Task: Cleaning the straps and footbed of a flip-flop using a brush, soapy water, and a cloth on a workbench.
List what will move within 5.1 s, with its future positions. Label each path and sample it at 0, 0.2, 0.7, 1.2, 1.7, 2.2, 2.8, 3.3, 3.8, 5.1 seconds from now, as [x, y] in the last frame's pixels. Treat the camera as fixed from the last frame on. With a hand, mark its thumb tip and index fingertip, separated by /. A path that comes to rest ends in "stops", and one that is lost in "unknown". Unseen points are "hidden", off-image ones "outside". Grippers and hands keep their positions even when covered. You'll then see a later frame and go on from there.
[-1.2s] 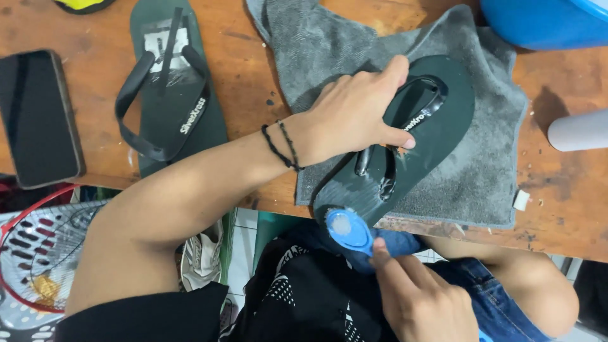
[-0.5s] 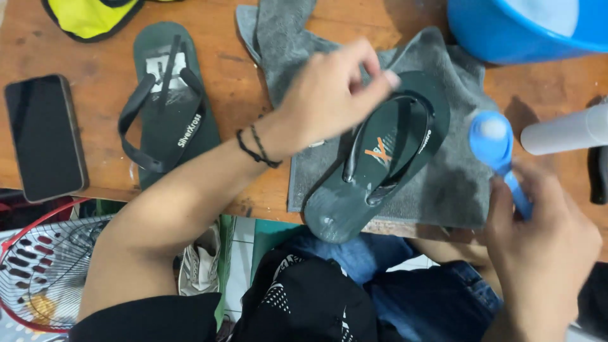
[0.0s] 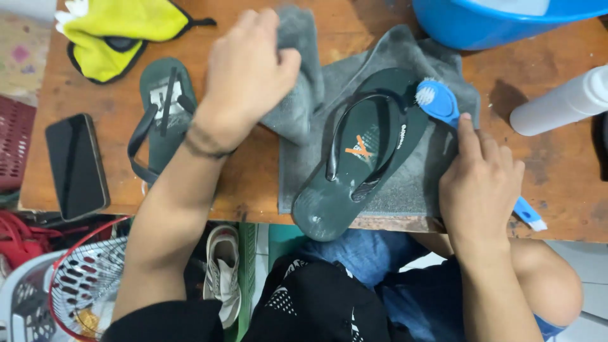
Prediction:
blue scrubbing brush: [462, 126] [461, 126] [464, 126] [460, 129] [458, 129] [456, 131] [457, 138] [452, 131] [456, 133] [460, 135]
small gray wiping cloth: [296, 81] [357, 132] [366, 151] [313, 222] [342, 166] [276, 174] [318, 214] [364, 191] [312, 255] [263, 86]
left hand: [282, 58]/[270, 45] [332, 122]/[323, 104] [379, 199]/[392, 160] [292, 227]/[288, 200] [371, 203]/[370, 170] [252, 221]/[258, 213] [324, 260]/[327, 228] [378, 210]/[372, 178] [307, 277]/[299, 272] [244, 118]/[223, 126]
right hand: [471, 153]/[466, 117] [469, 156]/[465, 118] [472, 153]/[469, 115] [470, 152]/[463, 129] [454, 147]/[463, 125] [452, 149]/[460, 127] [464, 150]/[459, 129] [460, 152]/[456, 127] [465, 153]/[460, 129] [465, 149]/[463, 131]

